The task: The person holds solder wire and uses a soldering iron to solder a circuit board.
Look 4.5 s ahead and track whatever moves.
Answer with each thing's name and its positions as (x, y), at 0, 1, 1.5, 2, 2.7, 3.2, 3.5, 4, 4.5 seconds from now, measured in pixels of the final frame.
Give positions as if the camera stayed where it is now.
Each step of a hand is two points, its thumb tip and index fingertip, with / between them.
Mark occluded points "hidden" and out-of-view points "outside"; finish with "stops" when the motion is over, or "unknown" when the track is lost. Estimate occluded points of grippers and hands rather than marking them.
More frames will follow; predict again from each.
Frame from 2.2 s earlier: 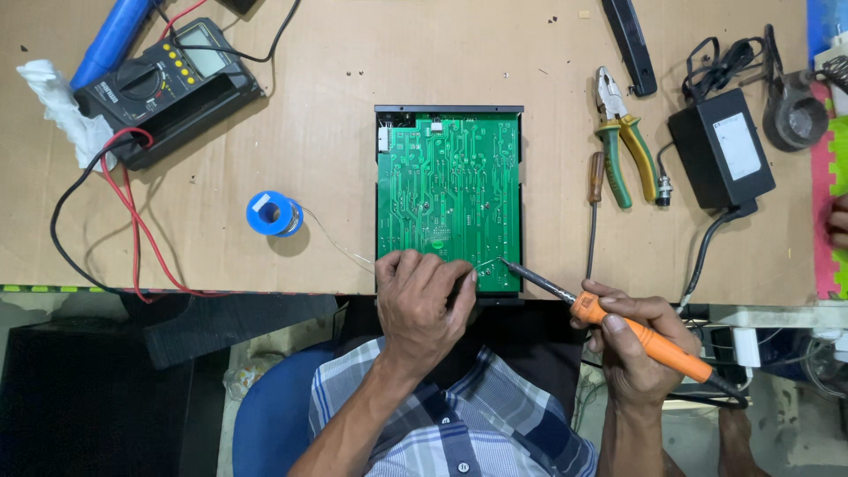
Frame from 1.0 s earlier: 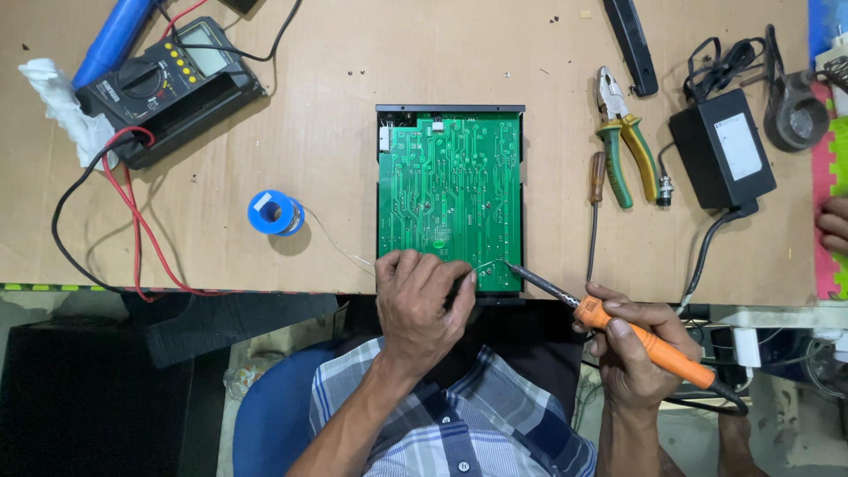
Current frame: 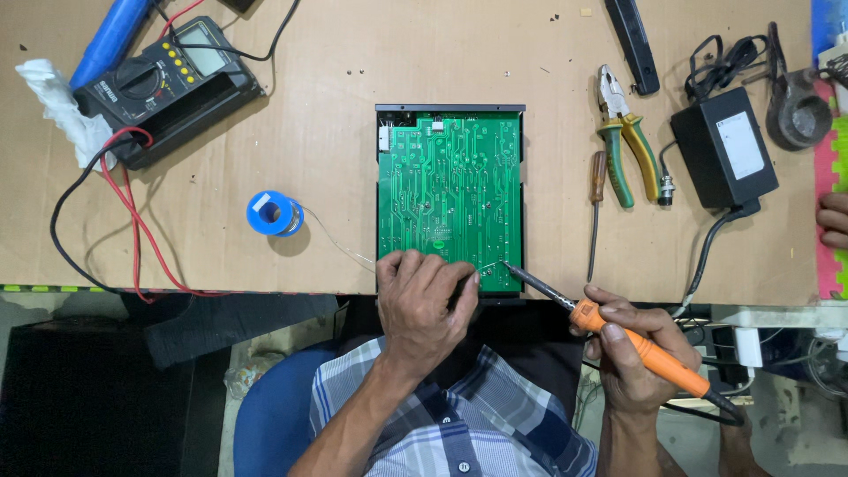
orange-handled soldering iron: (619, 335) (637, 334) (583, 305) (559, 273) (542, 277) (525, 270) (541, 246) (545, 259) (537, 264)
strand of solder wire: (478, 270) (469, 266) (398, 236) (378, 251) (444, 276) (450, 286) (403, 253) (394, 240) (385, 243)
left hand: (477, 270)/(468, 273) (464, 268)/(461, 272) (389, 244)/(390, 243) (375, 262)/(376, 254) (448, 280)/(437, 271) (452, 290)/(444, 284) (399, 261)/(395, 261) (388, 247)/(387, 242) (380, 254)/(382, 246)
right hand: (612, 325)/(612, 320) (648, 331)/(645, 320) (570, 319)/(579, 297) (515, 298)/(551, 269) (507, 302)/(532, 273) (502, 286)/(515, 271) (495, 276)/(532, 244) (507, 278)/(534, 255) (501, 282)/(524, 261)

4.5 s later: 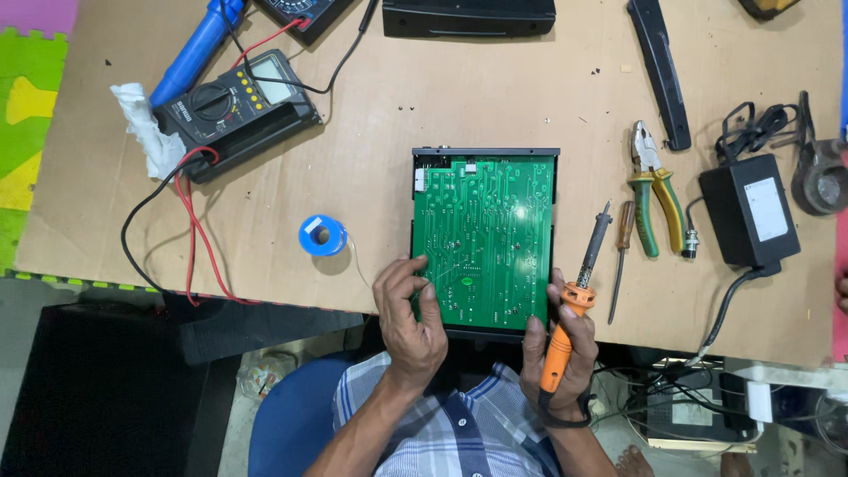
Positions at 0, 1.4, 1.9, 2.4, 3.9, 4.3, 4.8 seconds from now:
orange-handled soldering iron: (571, 314) (569, 312) (568, 310) (570, 309) (591, 310) (587, 304) (582, 301)
strand of solder wire: (432, 281) (431, 279) (431, 278) (431, 278) (480, 240) (485, 234) (486, 232)
green circuit board in black chassis: (482, 242) (479, 242) (480, 241) (480, 241) (493, 258) stops
left hand: (427, 291)/(428, 283) (426, 287)/(427, 279) (425, 286)/(426, 278) (427, 285)/(426, 279) (475, 243)/(470, 245) (479, 236)/(474, 239) (481, 235)/(474, 236)
right hand: (534, 325)/(560, 310) (535, 323)/(559, 308) (536, 324)/(560, 306) (535, 321)/(559, 304) (596, 315)/(596, 298) (592, 304)/(592, 289) (585, 303)/(585, 286)

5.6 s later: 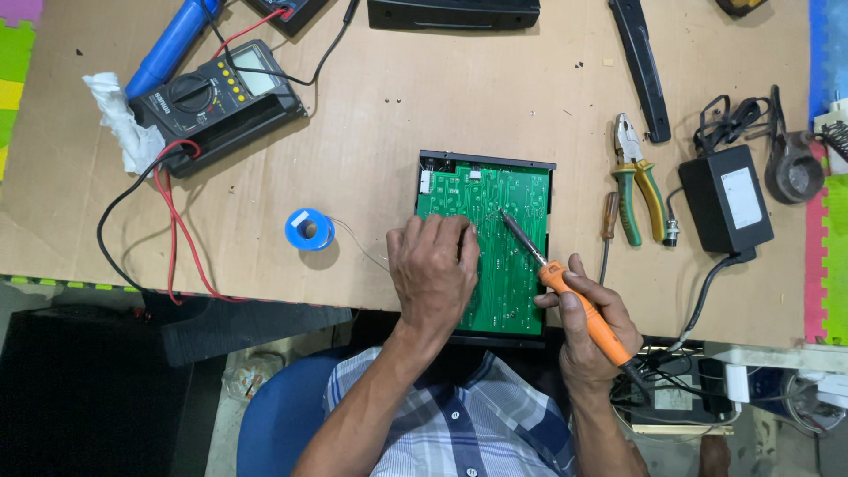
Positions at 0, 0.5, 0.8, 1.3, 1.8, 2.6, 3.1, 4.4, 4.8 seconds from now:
orange-handled soldering iron: (567, 290) (565, 293) (566, 294) (566, 293) (568, 291) (577, 292) (561, 276) (588, 296) (584, 293)
strand of solder wire: (476, 223) (476, 223) (474, 222) (475, 223) (476, 223) (472, 231) (500, 275) (495, 214) (494, 216)
left hand: (471, 226)/(465, 227) (472, 226)/(466, 227) (469, 225)/(464, 225) (470, 225)/(465, 227) (472, 226)/(466, 225) (466, 238)/(465, 236) (502, 282)/(499, 277) (492, 217)/(484, 215) (491, 216)/(484, 216)
right hand: (567, 294)/(569, 278) (565, 296)/(565, 280) (564, 298)/(567, 280) (564, 297)/(566, 279) (567, 293)/(568, 275) (576, 294)/(581, 278) (534, 286)/(556, 270) (592, 296)/(595, 277) (587, 293)/(588, 275)

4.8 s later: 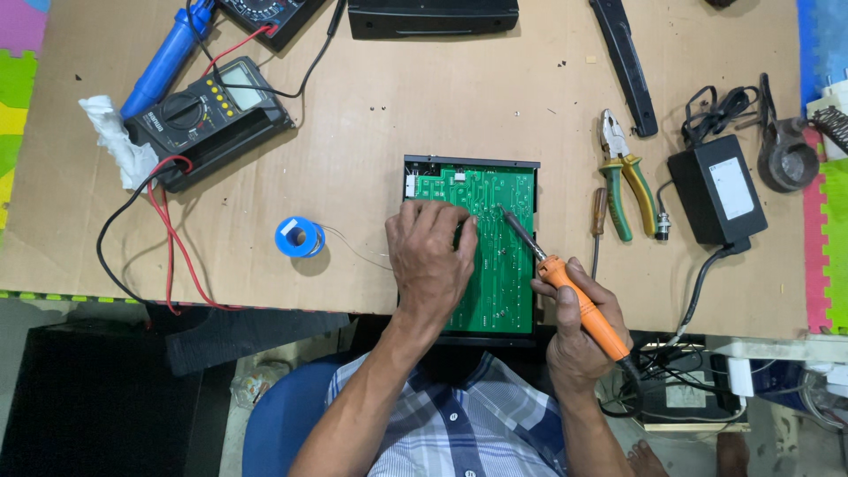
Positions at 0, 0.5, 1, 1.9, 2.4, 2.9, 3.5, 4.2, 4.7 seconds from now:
strand of solder wire: (476, 216) (475, 217) (475, 215) (474, 215) (475, 215) (477, 214) (477, 214) (459, 237) (461, 237)
left hand: (473, 217)/(466, 217) (473, 218)/(465, 217) (473, 217)/(467, 216) (470, 221)/(466, 220) (471, 220)/(468, 219) (471, 221)/(470, 220) (472, 220)/(471, 219) (453, 245)/(452, 246) (455, 243)/(453, 246)

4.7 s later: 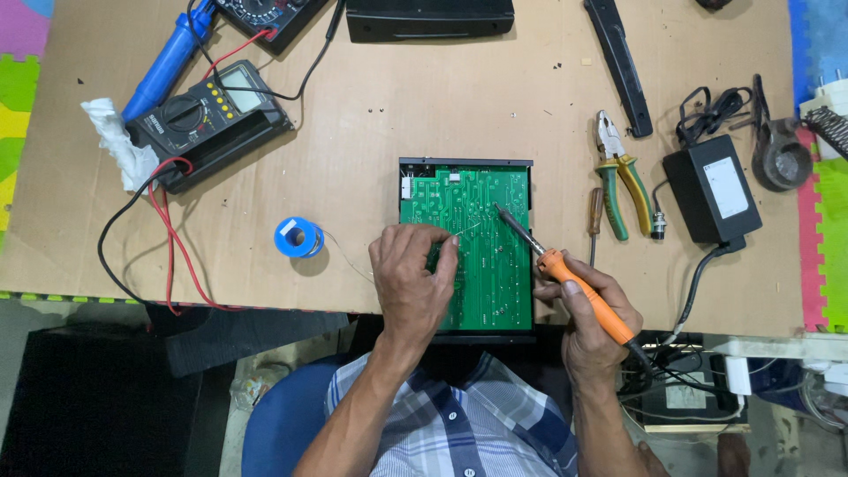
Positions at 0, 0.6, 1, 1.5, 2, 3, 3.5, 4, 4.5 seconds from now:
orange-handled soldering iron: (568, 280) (568, 278) (572, 277) (572, 276) (570, 277) (526, 280) (575, 276) (572, 275) (578, 271)
strand of solder wire: (458, 235) (457, 234) (469, 215) (475, 211) (476, 210) (481, 290) (452, 275) stops
left hand: (453, 241)/(450, 244) (452, 241)/(451, 243) (466, 220)/(462, 221) (468, 217)/(465, 216) (469, 216)/(467, 217) (483, 293)/(476, 292) (450, 281)/(447, 278) stops
right hand: (566, 282)/(571, 259) (569, 283)/(573, 260) (570, 279)/(573, 256) (572, 277)/(572, 254) (571, 278)/(571, 256) (506, 295)/(515, 276) (578, 274)/(576, 258) stops

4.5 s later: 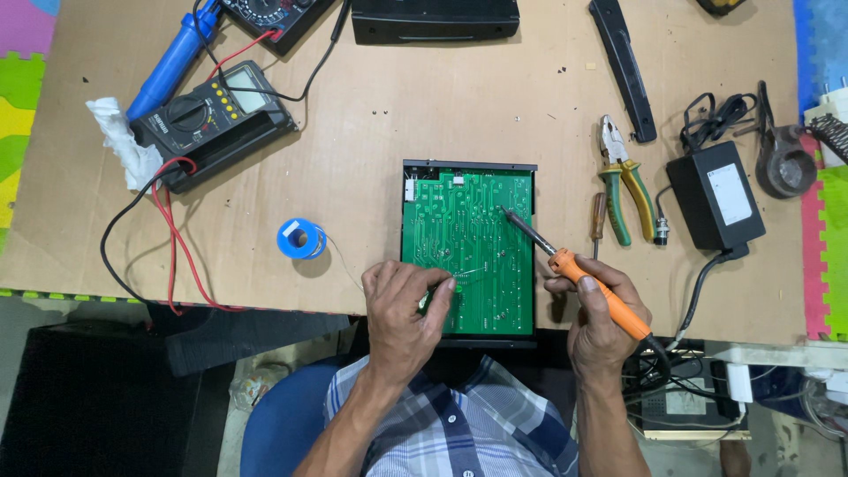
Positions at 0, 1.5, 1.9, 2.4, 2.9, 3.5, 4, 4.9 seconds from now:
orange-handled soldering iron: (582, 277) (586, 281) (529, 301) (574, 283) (571, 282) (588, 281) (527, 301) (538, 294)
strand of solder wire: (456, 276) (455, 276) (473, 296) (463, 288) (463, 286) (463, 286) (477, 300) (414, 251)
left hand: (453, 282)/(451, 281) (453, 282)/(451, 282) (475, 299)/(467, 297) (460, 293)/(458, 290) (462, 293)/(460, 291) (460, 292)/(458, 289) (480, 303)/(471, 300) (411, 257)/(409, 258)
right hand: (582, 278)/(581, 259) (589, 288)/(592, 265) (507, 319)/(516, 293) (572, 284)/(575, 269) (571, 283)/(575, 265) (589, 285)/(594, 262) (507, 310)/(518, 294) (504, 316)/(531, 287)

